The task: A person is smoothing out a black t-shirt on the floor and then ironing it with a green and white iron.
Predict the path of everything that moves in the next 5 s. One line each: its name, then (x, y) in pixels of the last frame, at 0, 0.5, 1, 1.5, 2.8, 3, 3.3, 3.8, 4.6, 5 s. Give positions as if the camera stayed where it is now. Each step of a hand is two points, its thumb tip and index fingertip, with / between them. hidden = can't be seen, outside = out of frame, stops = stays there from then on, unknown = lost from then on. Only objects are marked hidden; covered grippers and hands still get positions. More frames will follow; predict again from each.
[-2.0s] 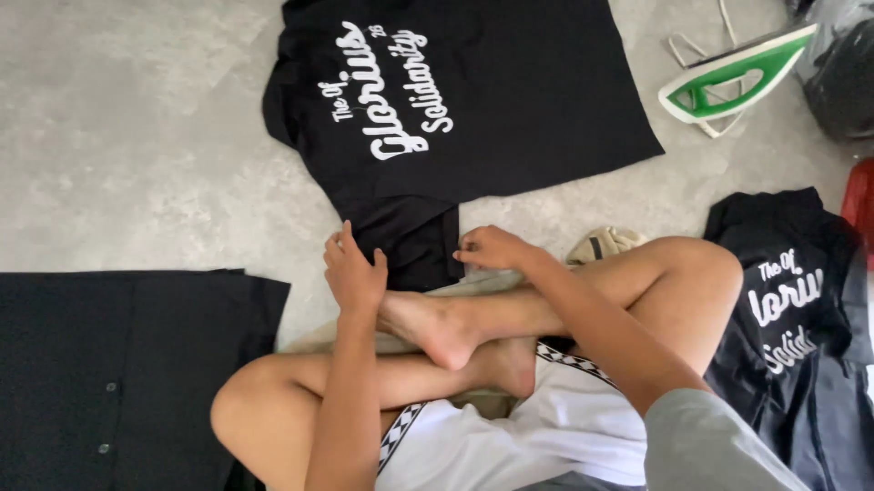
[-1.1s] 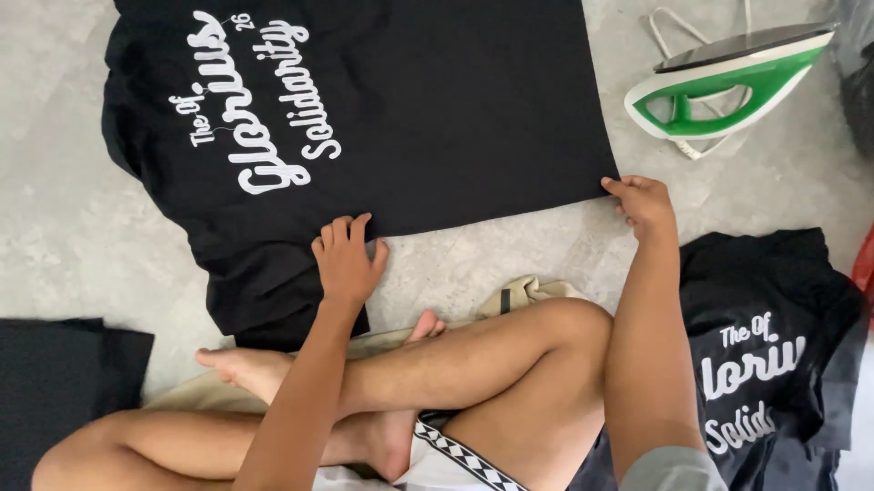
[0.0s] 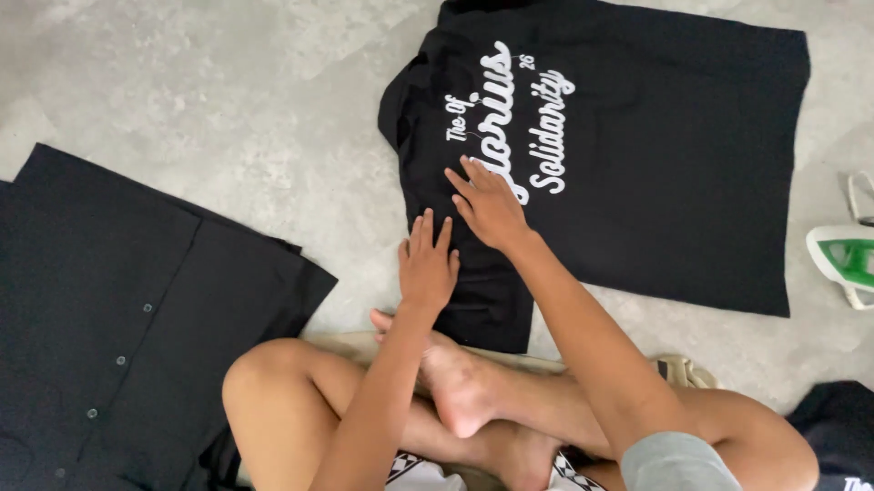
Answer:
left hand: (453, 253)/(448, 221) (445, 251)/(432, 218) (454, 263)/(438, 228) (573, 281)/(561, 255) (513, 194)/(487, 156) (510, 170)/(486, 129) (512, 165)/(486, 114) (444, 257)/(412, 216) (439, 322)/(418, 274) (414, 365)/(395, 309)
right hand: (456, 196)/(448, 170) (415, 139)/(422, 104) (590, 228)/(615, 196) (672, 279)/(698, 236) (646, 222)/(670, 193) (638, 203)/(665, 173) (621, 189)/(646, 152) (488, 300)/(485, 262) (489, 344)/(479, 309) (481, 351)/(486, 330)

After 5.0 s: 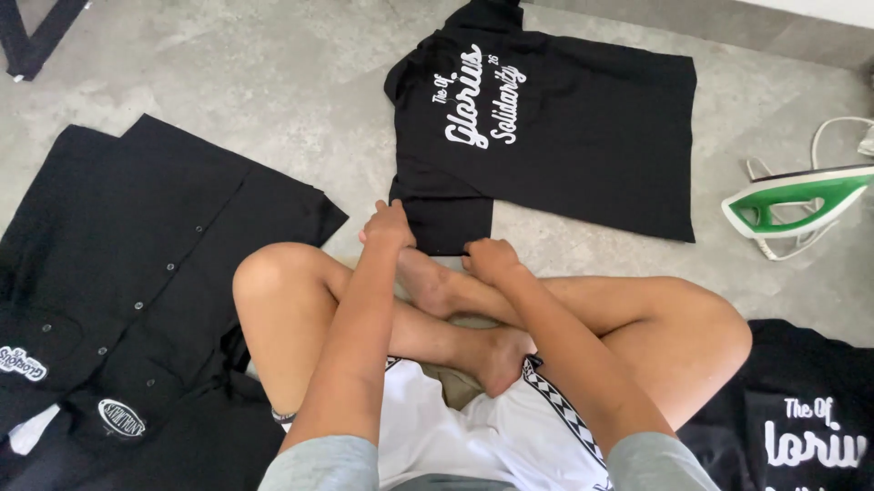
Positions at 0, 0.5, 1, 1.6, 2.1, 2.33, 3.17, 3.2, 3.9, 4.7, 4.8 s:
left hand: (407, 250)/(395, 211) (366, 189)/(361, 188) (403, 163)/(395, 166) (399, 159)/(398, 162) (410, 161)/(407, 160) (408, 154)/(407, 157) (401, 160)/(399, 165) (401, 160)/(399, 166) (406, 178)/(386, 167) (477, 172)/(473, 164) (485, 171)/(475, 163)
right hand: (462, 259)/(467, 250) (436, 253)/(437, 232) (428, 243)/(434, 244) (412, 233)/(417, 241) (403, 243)/(401, 252) (397, 239)/(396, 249) (400, 245)/(401, 255) (400, 246)/(402, 256) (488, 211)/(495, 215) (488, 218)/(489, 224) (488, 218)/(488, 226)

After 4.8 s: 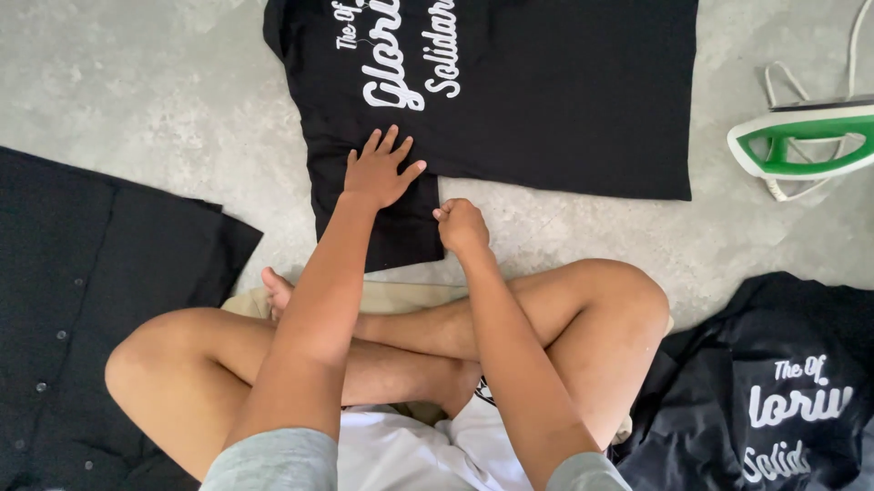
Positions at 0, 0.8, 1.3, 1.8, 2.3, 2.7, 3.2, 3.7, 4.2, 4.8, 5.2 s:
left hand: (422, 160)/(409, 143) (410, 157)/(409, 143) (424, 176)/(410, 144) (388, 227)/(367, 174) (340, 222)/(324, 182) (350, 237)/(339, 189) (347, 257)/(314, 183) (332, 204)/(323, 206) (320, 190)/(321, 197) (333, 192)/(317, 163) (368, 237)/(344, 168)
right hand: (437, 212)/(440, 220) (421, 187)/(426, 190) (432, 203)/(435, 207) (427, 205)/(436, 199) (408, 259)/(409, 234) (415, 250)/(419, 250) (408, 256)/(410, 252) (395, 235)/(403, 225) (429, 225)/(438, 219) (402, 212)/(396, 193) (421, 254)/(425, 199)

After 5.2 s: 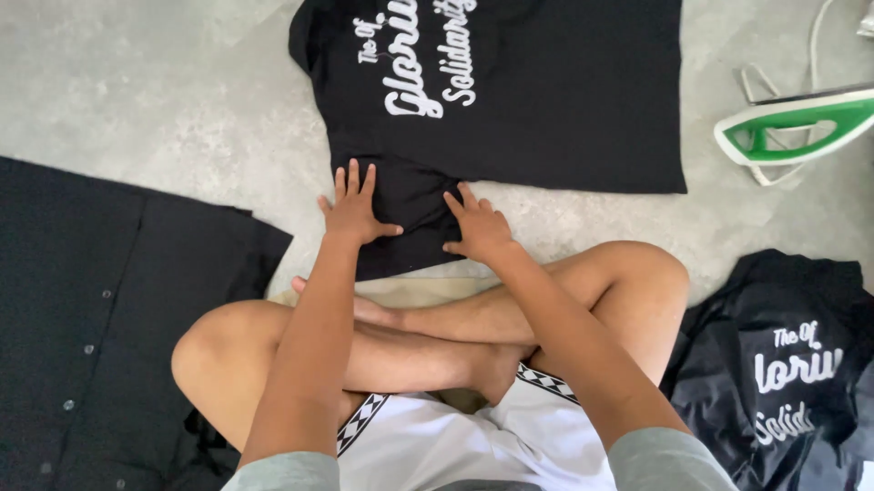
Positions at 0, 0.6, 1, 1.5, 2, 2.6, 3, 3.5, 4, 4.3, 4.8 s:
green and white iron: (795, 130) (795, 130) (795, 130) (795, 130) (795, 130) (795, 130) (795, 130) (778, 125) (739, 165) (674, 142) (600, 155)
left hand: (397, 231)/(370, 166) (415, 245)/(414, 181) (438, 207)/(425, 165) (442, 193)/(434, 159) (433, 198)/(425, 164) (565, 226)/(577, 195) (659, 223)/(671, 192) (659, 224)/(670, 194) (648, 228)/(660, 203) (511, 186)/(502, 154) (470, 200)/(461, 169)
right hand: (447, 246)/(448, 193) (447, 277)/(446, 252) (506, 219)/(510, 198) (551, 207)/(557, 171) (533, 210)/(535, 179) (706, 142)/(712, 128) (753, 166)/(796, 160) (764, 151)/(778, 147) (733, 180)/(733, 192) (670, 133)/(686, 151) (565, 140)/(593, 143)

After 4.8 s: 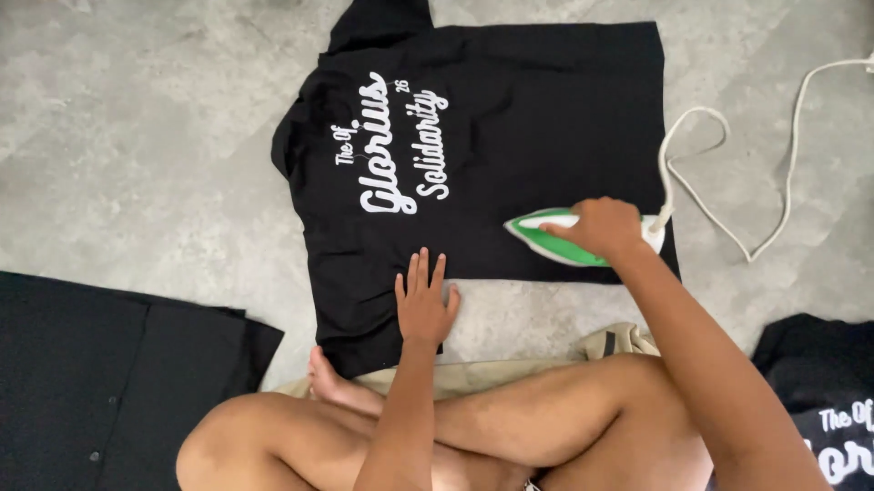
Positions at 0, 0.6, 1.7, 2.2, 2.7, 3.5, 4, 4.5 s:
green and white iron: (584, 236) (598, 223) (585, 230) (576, 230) (560, 213) (574, 228) (630, 243) (546, 219)
right hand: (542, 226)/(576, 224) (564, 211)/(597, 207) (557, 247)/(569, 224) (566, 245)/(558, 219) (540, 206)/(546, 194) (541, 235)/(557, 218) (591, 248)/(615, 230) (508, 230)/(535, 212)

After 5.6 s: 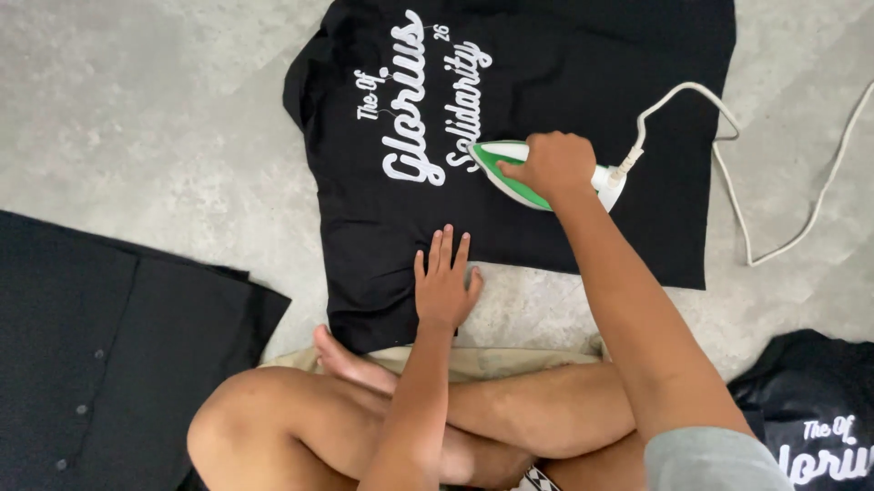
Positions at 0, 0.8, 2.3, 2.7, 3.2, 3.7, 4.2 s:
green and white iron: (544, 175) (507, 191) (422, 172) (399, 165) (374, 150) (458, 176) (450, 191)
left hand: (474, 269)/(466, 233) (441, 279)/(428, 243) stops
right hand: (495, 170)/(536, 159) (463, 200)/(492, 183) (383, 204)/(402, 174) (354, 181)/(385, 157) (324, 173)/(366, 154) (416, 188)/(448, 170) (407, 203)/(440, 189)

